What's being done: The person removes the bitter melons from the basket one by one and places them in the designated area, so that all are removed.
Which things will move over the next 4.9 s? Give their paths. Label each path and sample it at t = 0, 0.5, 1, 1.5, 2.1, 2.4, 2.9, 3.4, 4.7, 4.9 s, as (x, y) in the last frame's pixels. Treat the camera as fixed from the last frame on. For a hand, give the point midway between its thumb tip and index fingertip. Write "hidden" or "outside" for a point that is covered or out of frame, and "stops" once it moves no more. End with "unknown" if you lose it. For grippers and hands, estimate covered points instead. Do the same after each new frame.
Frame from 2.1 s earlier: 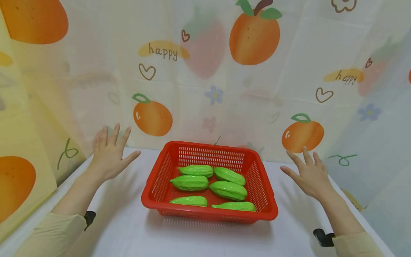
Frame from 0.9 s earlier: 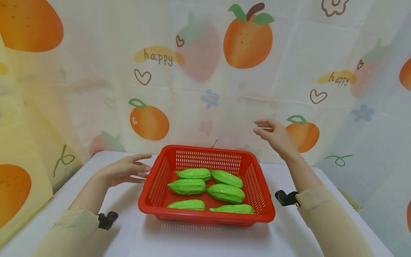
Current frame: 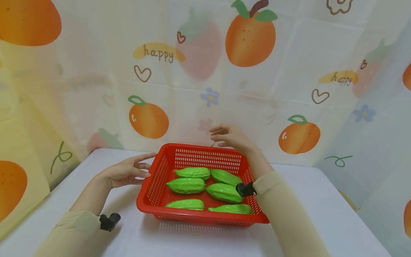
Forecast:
green bitter melon: (193, 173) (193, 173) (193, 173) (193, 173) (193, 173) (194, 172) (194, 172) (194, 169) (213, 145) (217, 141)
right hand: (207, 134) (195, 150) (193, 160) (193, 166) (195, 170) (196, 171) (196, 170) (196, 167) (214, 146) (218, 143)

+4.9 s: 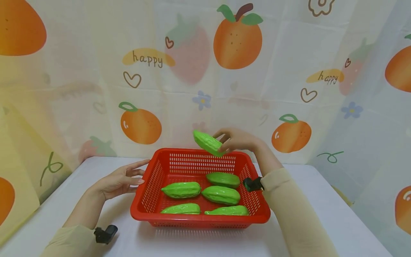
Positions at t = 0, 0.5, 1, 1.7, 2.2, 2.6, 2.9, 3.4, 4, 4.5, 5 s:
green bitter melon: (209, 143) (222, 136) (239, 135) (264, 149) (273, 166) (275, 174) (272, 178) (271, 181) (272, 181) stops
right hand: (211, 145) (223, 139) (240, 139) (264, 152) (272, 169) (274, 176) (272, 180) (271, 182) (271, 182) stops

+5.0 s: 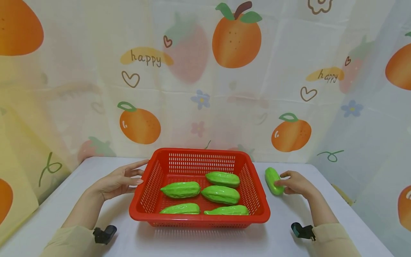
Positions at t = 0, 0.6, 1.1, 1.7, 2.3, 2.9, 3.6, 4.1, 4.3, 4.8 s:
right hand: (274, 179) (274, 168) (264, 148) (240, 140) (223, 140) (200, 148) (185, 159) (181, 163) (181, 165) (178, 175)

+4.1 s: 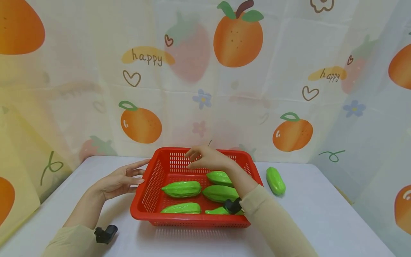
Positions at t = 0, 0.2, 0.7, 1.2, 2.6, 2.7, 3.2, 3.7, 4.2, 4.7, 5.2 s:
green bitter melon: (182, 189) (182, 189) (182, 189) (182, 189) (182, 189) (182, 187) (180, 182) (182, 175) (188, 160) (199, 152) (215, 147)
right hand: (183, 162) (182, 164) (179, 174) (181, 180) (184, 185) (184, 184) (183, 179) (185, 173) (191, 160) (202, 153) (216, 148)

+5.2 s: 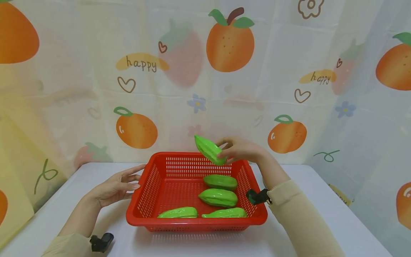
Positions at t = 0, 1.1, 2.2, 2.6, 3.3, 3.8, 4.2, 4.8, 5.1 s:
green bitter melon: (210, 150) (243, 151) (271, 160) (279, 165) (287, 176) (288, 180) stops
right hand: (212, 151) (244, 153) (270, 162) (278, 168) (286, 179) (288, 183) stops

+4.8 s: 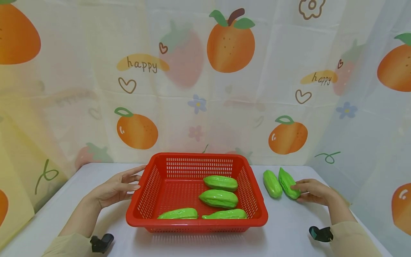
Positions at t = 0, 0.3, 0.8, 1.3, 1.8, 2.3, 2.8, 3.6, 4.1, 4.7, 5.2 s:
right hand: (289, 186) (289, 186) (289, 186) (296, 176) (293, 162) (274, 155) (248, 158) (212, 181) (197, 192) (185, 199) (183, 208)

